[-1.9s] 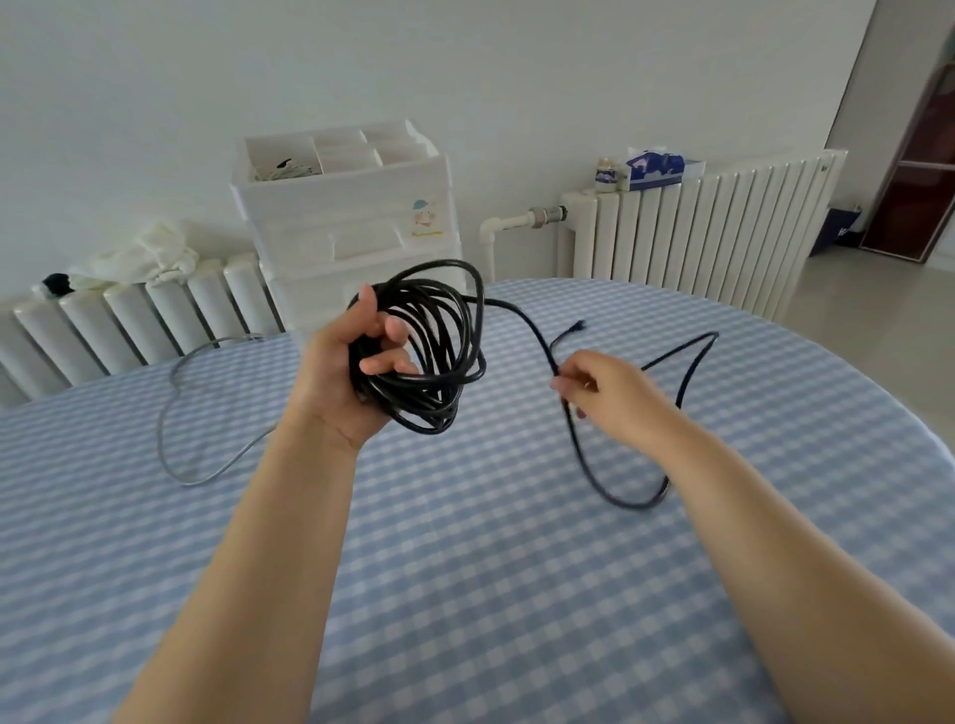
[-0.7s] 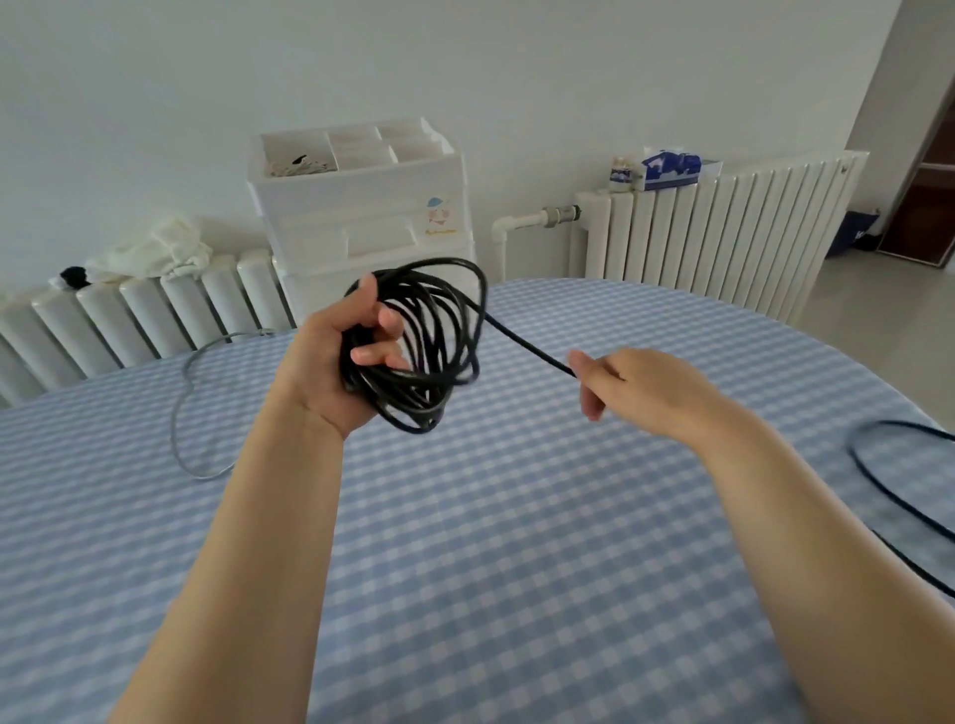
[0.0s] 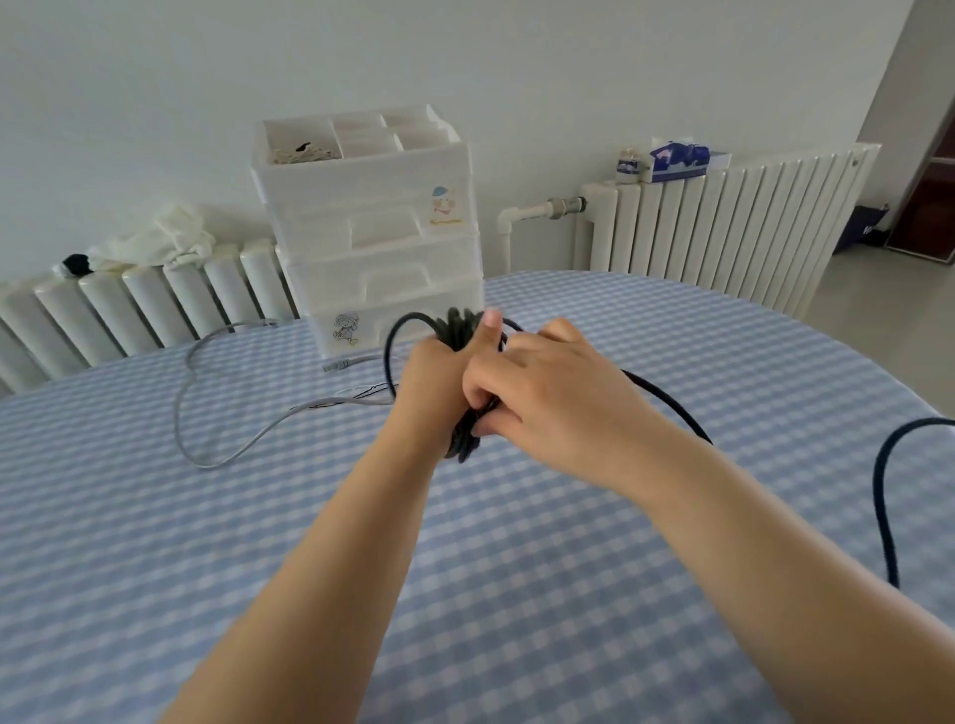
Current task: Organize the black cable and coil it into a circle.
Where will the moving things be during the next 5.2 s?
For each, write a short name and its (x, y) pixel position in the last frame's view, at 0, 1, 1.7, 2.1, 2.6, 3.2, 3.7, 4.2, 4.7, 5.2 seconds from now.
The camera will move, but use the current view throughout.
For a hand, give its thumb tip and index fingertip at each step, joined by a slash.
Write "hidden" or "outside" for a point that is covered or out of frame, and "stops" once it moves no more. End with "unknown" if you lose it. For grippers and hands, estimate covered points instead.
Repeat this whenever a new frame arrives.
black network cable: (460, 381) (551, 446) (538, 411) (500, 365) (385, 328) (534, 456) (544, 409) (472, 333) (457, 362) (494, 380)
left hand: (496, 312)/(489, 373) (553, 405)/(511, 415) (540, 364)/(509, 373) (469, 318)/(454, 341) (345, 296)/(358, 306) (514, 317)/(570, 418) (546, 360)/(520, 382) (428, 278)/(443, 310) (421, 297)/(475, 361) (534, 342)/(509, 380)
right hand: (478, 420)/(488, 397) (519, 346)/(543, 359) (540, 348)/(535, 355) (557, 343)/(526, 366) (501, 426)/(500, 411) (488, 422)/(530, 391) (573, 339)/(582, 360) (541, 373)/(536, 370) (484, 408)/(476, 421) (491, 409)/(523, 422)

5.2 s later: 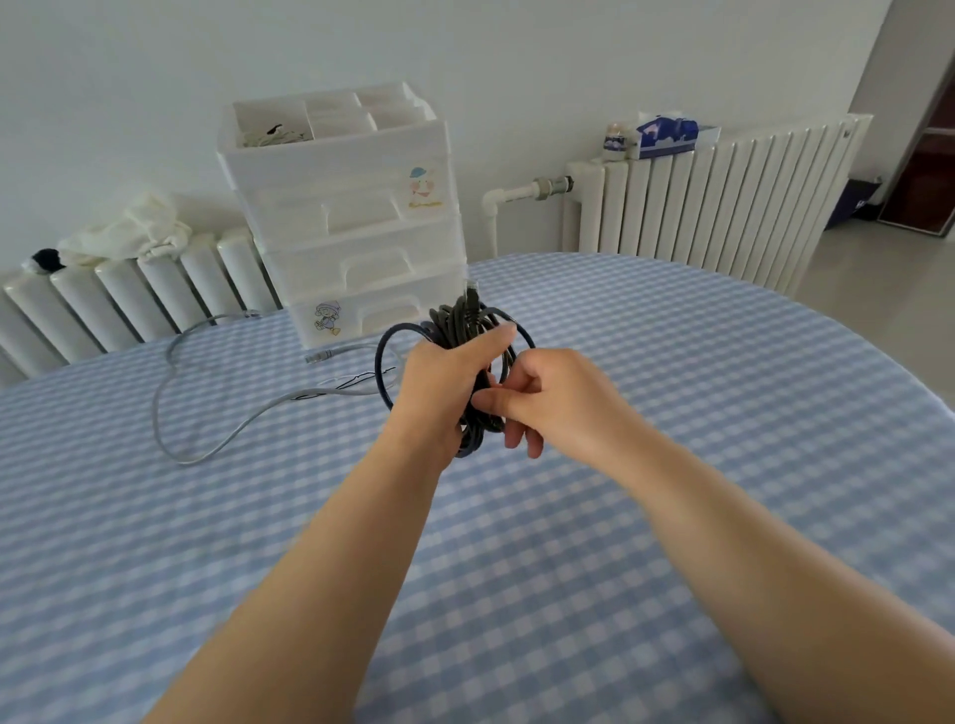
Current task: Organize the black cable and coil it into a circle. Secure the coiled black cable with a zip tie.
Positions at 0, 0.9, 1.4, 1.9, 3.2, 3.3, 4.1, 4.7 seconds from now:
black network cable: (470, 366) (441, 450) (287, 390) (290, 382) (411, 430) (410, 433) (424, 442) (422, 442)
thin black twist tie: (337, 388) (337, 388) hidden hidden (355, 345) (356, 339) (352, 355) (361, 350)
left hand: (511, 325)/(486, 365) (442, 402)/(443, 403) (269, 364)/(265, 364) (273, 355)/(255, 357) (414, 369)/(415, 394) (406, 348)/(416, 390) (390, 326)/(396, 399) (392, 320)/(413, 411)
right hand: (467, 395)/(501, 408) (379, 343)/(415, 368) (380, 369)/(377, 382) (365, 367)/(361, 371) (381, 343)/(386, 352) (381, 340)/(387, 350) (373, 398)/(389, 323) (381, 400)/(407, 359)

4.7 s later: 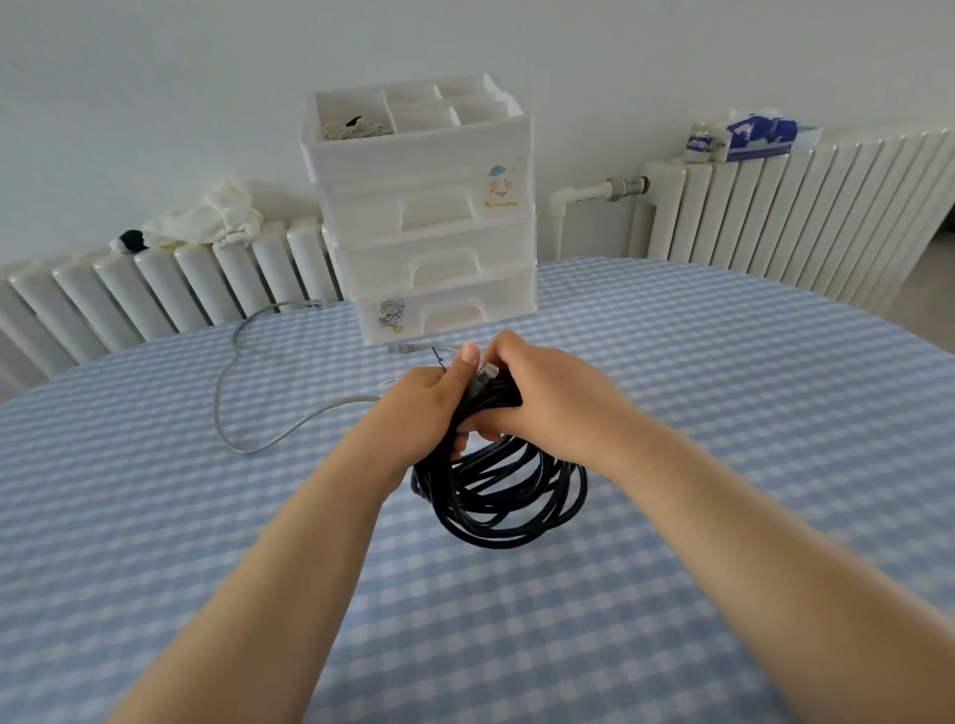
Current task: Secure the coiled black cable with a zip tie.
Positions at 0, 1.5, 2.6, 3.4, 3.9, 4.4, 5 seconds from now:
black network cable: (500, 467) (503, 461) (493, 474) (496, 482) (554, 465) (568, 475) (574, 481)
thin black twist tie: (442, 364) (444, 380) (457, 421) (493, 417) (515, 415) (549, 401) hidden
left hand: (478, 336)/(489, 431) (465, 340)/(481, 393) (463, 409)/(485, 400) (447, 407)/(448, 418) (503, 380)/(493, 395) (547, 386)/(543, 395) (622, 407)/(582, 389)
right hand: (459, 418)/(488, 377) (457, 428)/(462, 388) (461, 431)/(462, 415) (459, 438)/(480, 404) (521, 427)/(543, 393) (560, 414)/(569, 381) (599, 381)/(540, 379)

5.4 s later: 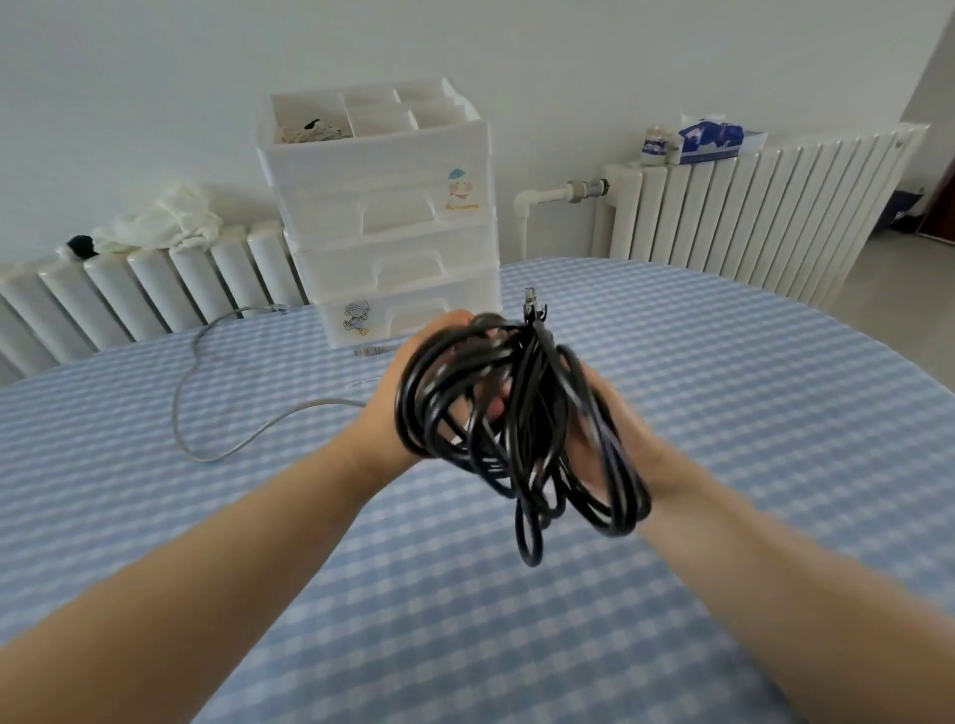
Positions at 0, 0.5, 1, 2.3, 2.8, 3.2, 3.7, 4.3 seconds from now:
black network cable: (519, 424) (567, 343) (492, 362) (538, 441) (526, 445) (519, 430) (524, 400) (524, 421)
left hand: (527, 389)/(516, 378) (483, 337)/(487, 361) (479, 358)/(479, 370) (538, 355)/(536, 358) (531, 366)/(525, 370) (537, 340)/(513, 336) (522, 337)/(466, 283) (506, 427)/(503, 353)
right hand: (510, 348)/(478, 363) (513, 386)/(499, 391) (531, 381)/(525, 361) (533, 364)/(527, 369) (530, 345)/(524, 384) (538, 329)/(511, 367) (555, 329)/(535, 342) (555, 365)/(512, 351)

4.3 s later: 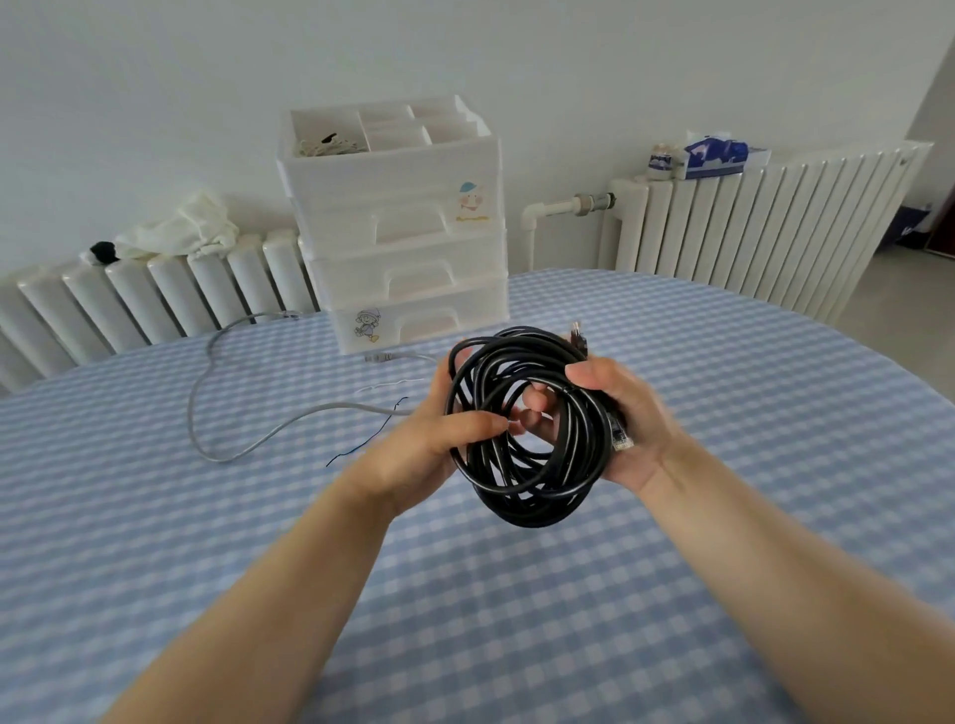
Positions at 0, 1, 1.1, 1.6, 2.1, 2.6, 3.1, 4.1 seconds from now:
black network cable: (531, 425) (530, 369) (523, 373) (506, 423) (519, 450) (504, 464) (501, 466) (350, 392)
left hand: (514, 432)/(510, 360) (511, 384)/(506, 368) (499, 389)/(488, 365) (480, 414)/(475, 354) (517, 420)/(504, 362) (482, 424)/(484, 426) (480, 432)/(471, 430) (325, 318)/(321, 353)
right hand: (562, 371)/(520, 358) (549, 348)/(550, 355) (534, 361)/(538, 366) (514, 407)/(555, 298) (506, 421)/(530, 402) (498, 424)/(484, 350) (499, 451)/(486, 416) (414, 401)/(408, 407)

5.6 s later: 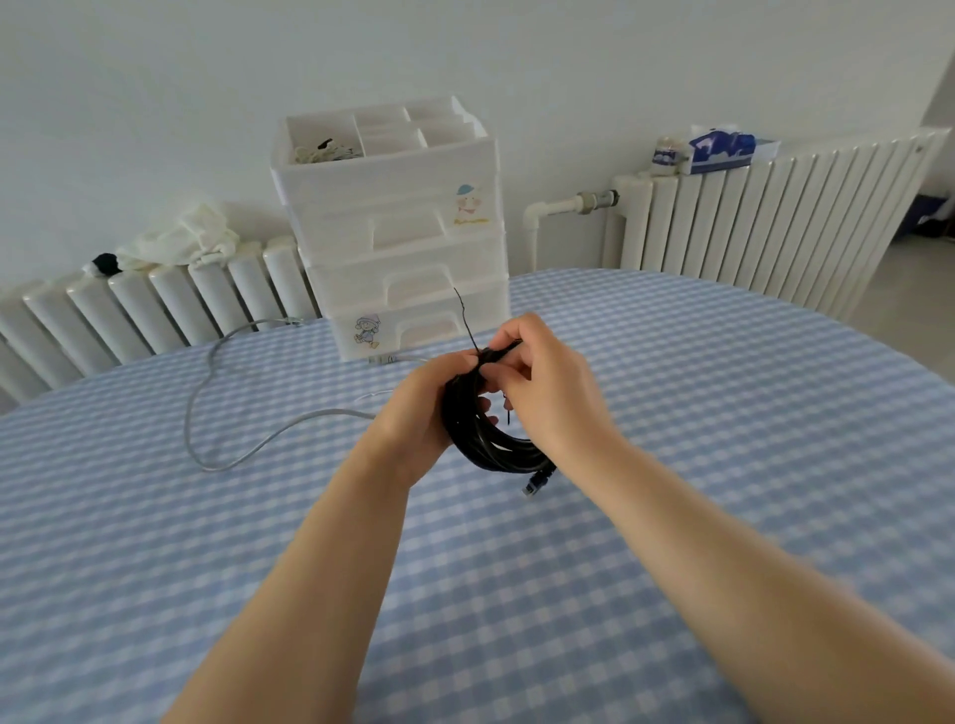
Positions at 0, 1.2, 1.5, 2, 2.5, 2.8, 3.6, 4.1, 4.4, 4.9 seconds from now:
black network cable: (492, 418) (526, 446) (507, 421) (518, 460) (531, 491) (524, 469) (520, 452) (509, 447) (502, 460) (479, 492)
thin black twist tie: hidden (518, 524) (515, 486) (492, 519) (502, 557) (501, 544) (503, 530) (491, 528) (475, 544) (435, 567)
thin black twist tie: (473, 340) (526, 348) (520, 334) (522, 396) (525, 408) (510, 373) (491, 341) (460, 331) (460, 340) (461, 377)
left hand: (480, 360)/(513, 366) (531, 368)/(516, 368) (513, 366)/(504, 357) (524, 426)/(524, 396) (519, 430)/(524, 406) (504, 383)/(499, 375) (498, 366)/(498, 358) (470, 349)/(490, 350) (477, 353)/(487, 369) (481, 373)/(489, 392)
right hand: (486, 363)/(490, 354) (496, 413)/(503, 387) (482, 390)/(498, 354) (519, 368)/(504, 374) (520, 382)/(531, 431) (499, 343)/(491, 387) (507, 371)/(501, 384) (498, 345)/(507, 359) (488, 341)/(478, 293) (500, 399)/(455, 342)

